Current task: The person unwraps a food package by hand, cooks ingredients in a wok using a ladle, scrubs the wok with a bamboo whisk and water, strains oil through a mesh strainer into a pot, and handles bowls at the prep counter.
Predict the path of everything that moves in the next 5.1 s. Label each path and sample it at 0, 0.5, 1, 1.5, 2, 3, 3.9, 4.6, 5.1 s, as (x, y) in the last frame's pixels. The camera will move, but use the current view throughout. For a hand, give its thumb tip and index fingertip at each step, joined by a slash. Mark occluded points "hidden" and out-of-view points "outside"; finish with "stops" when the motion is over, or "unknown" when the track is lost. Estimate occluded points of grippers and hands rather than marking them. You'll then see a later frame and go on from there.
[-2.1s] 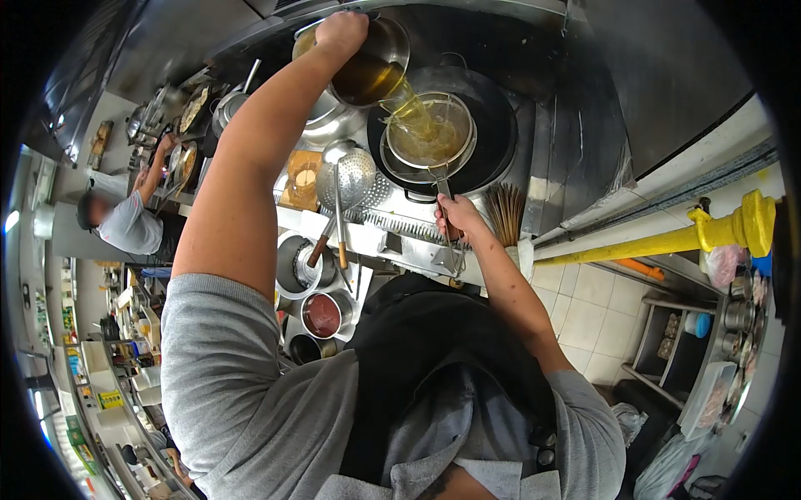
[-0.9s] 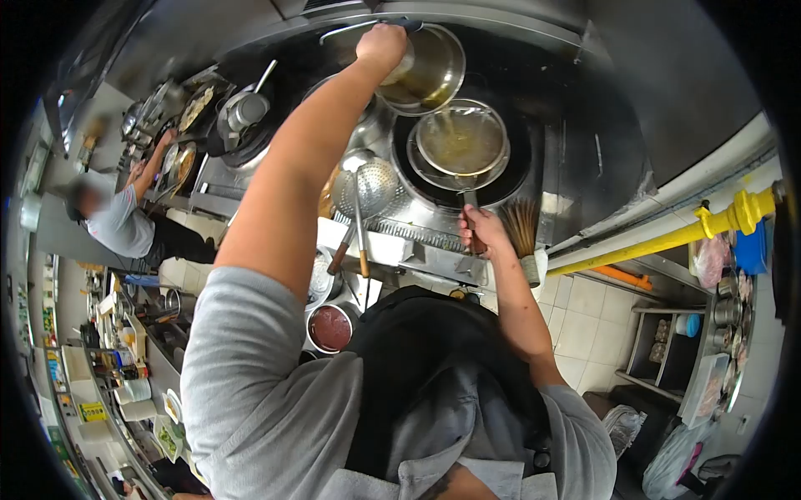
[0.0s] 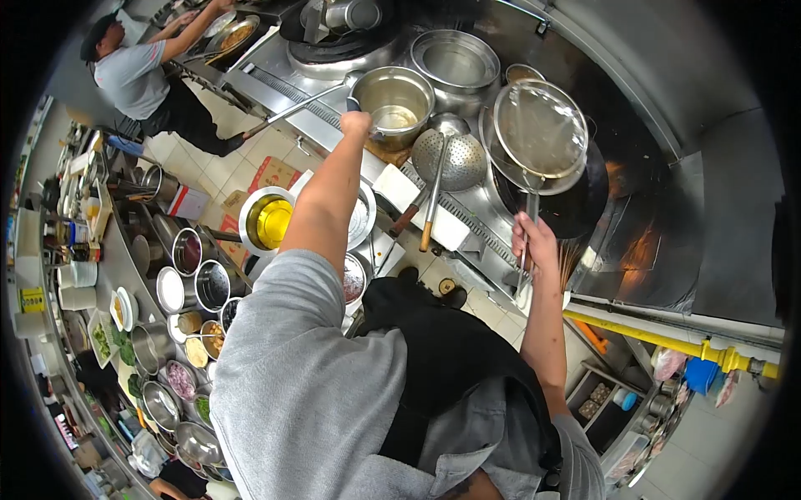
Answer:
stacked mesh strainers: (539, 130) (400, 87) (392, 90) stops
dark blue cloth: (353, 106) (348, 227) (357, 372) (335, 386) (339, 392) hidden hidden hidden hidden
bamboo wok whisk: (567, 266) (567, 266) (567, 266) (567, 266) (561, 274) (557, 282) (530, 264) (542, 271) (533, 254)
perforated skimmer and ladle: (448, 159) (448, 159) (448, 159) (448, 159) (448, 159) (448, 159) (449, 150) (466, 147) (467, 145)
left hand: (364, 116)/(358, 117) (338, 227)/(344, 227) (351, 367)/(348, 360) (350, 379)/(327, 374) (403, 383)/(395, 376) (461, 243)/(446, 209) (417, 196)/(404, 194) (448, 203)/(444, 203) (449, 200)/(444, 200)
right hand: (524, 214)/(521, 220) (409, 147)/(396, 160) (457, 322)/(454, 325) (489, 345)/(494, 342) (560, 303)/(569, 301) (565, 314)/(576, 298) (544, 289)/(554, 281) (553, 270)/(550, 275) (543, 255)/(543, 257)

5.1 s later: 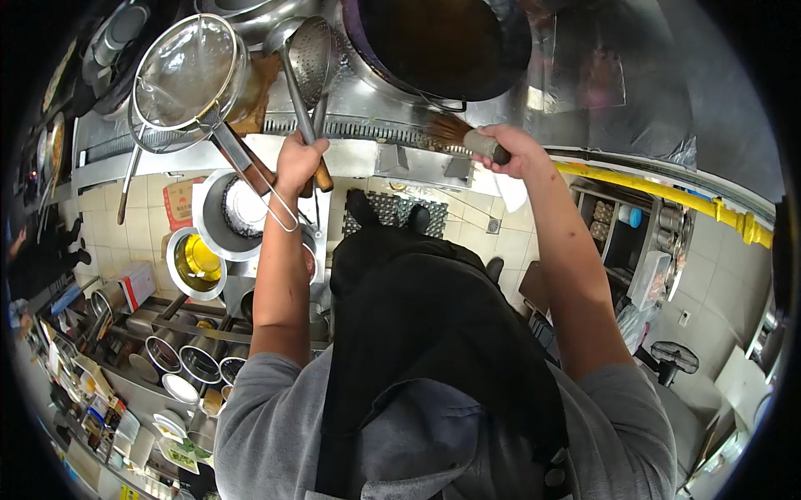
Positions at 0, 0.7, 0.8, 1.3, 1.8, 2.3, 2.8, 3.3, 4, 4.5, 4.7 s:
bamboo wok whisk: (466, 136) (429, 126) (455, 142) (335, 112) (314, 122) (315, 126) (409, 128) (516, 170) (513, 132) (503, 126) (499, 123)
perforated skimmer and ladle: (309, 60) (303, 61) (302, 61) (298, 62) (284, 63) (281, 67) (305, 85) stops
left hand: (324, 141)/(320, 142) (316, 142)/(312, 146) (314, 144)/(308, 147) (305, 147)/(301, 148) (290, 158)/(286, 156) (288, 157)/(283, 150) (320, 166)/(283, 146) (312, 173)/(283, 156) (408, 283)/(402, 281) (409, 349)/(406, 349) (417, 345)/(414, 345)
right hand: (479, 139)/(479, 140) (433, 120)/(432, 125) (456, 135)/(456, 139) (330, 102)/(331, 107) (321, 108)/(321, 113) (318, 121)/(317, 123) (429, 169)/(440, 135) (528, 218)/(538, 189) (527, 162)/(527, 149) (499, 132)/(501, 132) (513, 149)/(506, 144)

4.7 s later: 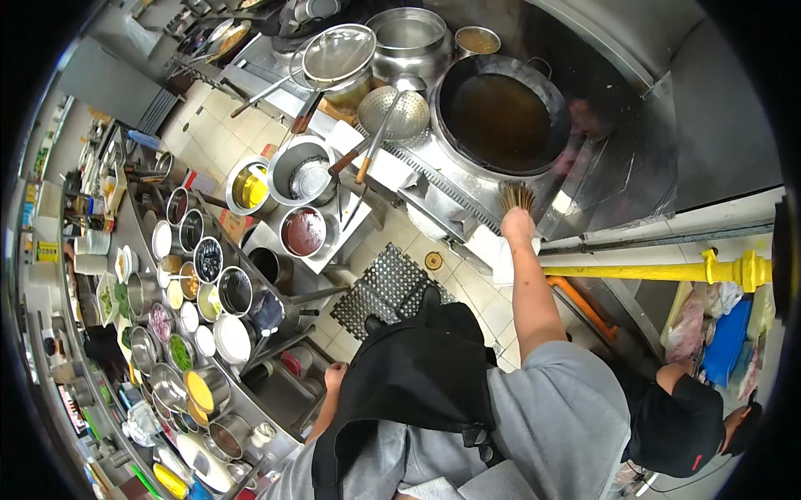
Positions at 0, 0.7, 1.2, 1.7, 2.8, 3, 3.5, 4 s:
bamboo wok whisk: (517, 204) (515, 220) stops
left hand: (346, 363)/(345, 365) (347, 381)/(348, 381) (338, 399)/(343, 399) outside/(254, 491) unknown
right hand: (514, 217)/(511, 216) (459, 154)/(459, 154) (368, 263)/(391, 263) (288, 377)/(266, 381) unknown

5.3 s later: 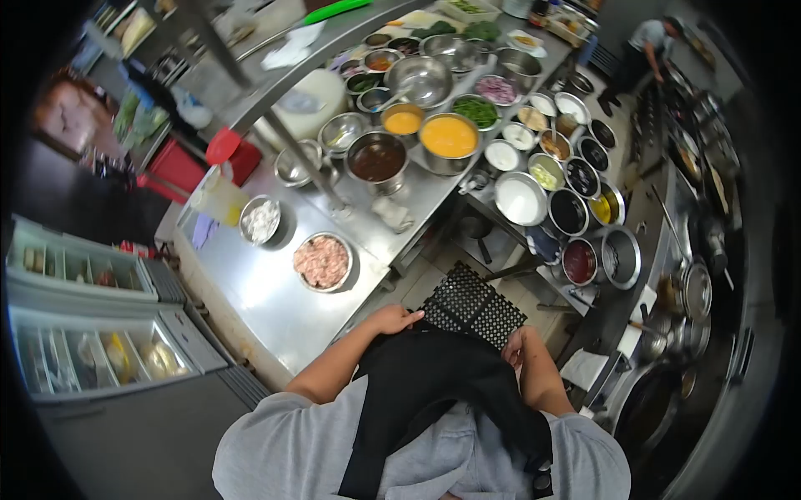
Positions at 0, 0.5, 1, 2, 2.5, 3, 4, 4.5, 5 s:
left hand: (422, 315)/(409, 327) (427, 309)/(417, 308) (499, 308)/(483, 304) (559, 382)/(558, 370) (381, 377)/(373, 371) (318, 434)/(319, 430) (326, 388)/(323, 388) (357, 377)/(354, 378) (345, 401)/(343, 403)
right hand: (500, 364)/(502, 366) (531, 363)/(528, 375) (591, 372)/(583, 375) (565, 377)/(559, 373) (515, 366)/(515, 368) (372, 375)/(377, 372) (560, 392)/(553, 392) (555, 402)/(554, 398) (554, 394)/(548, 402)

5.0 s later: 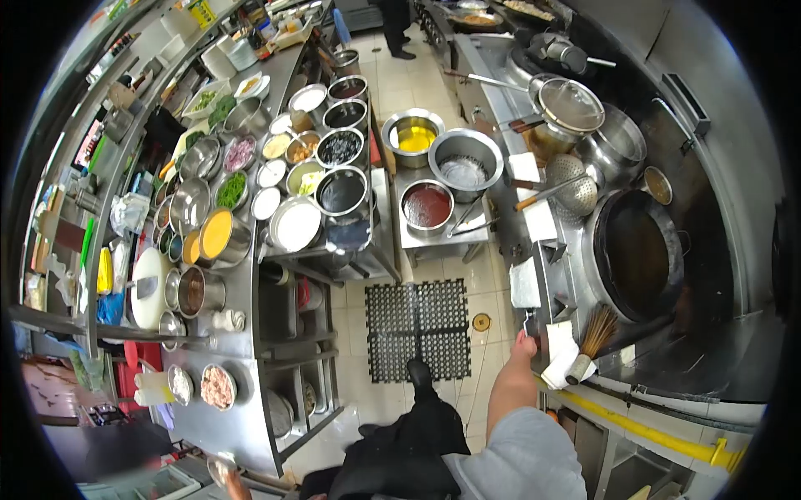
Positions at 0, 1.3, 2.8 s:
left hand: (316, 475)/(320, 476) (330, 490)/(332, 489) outside
right hand: (521, 331)/(523, 342) (528, 335)/(528, 334) (368, 327)/(375, 326)

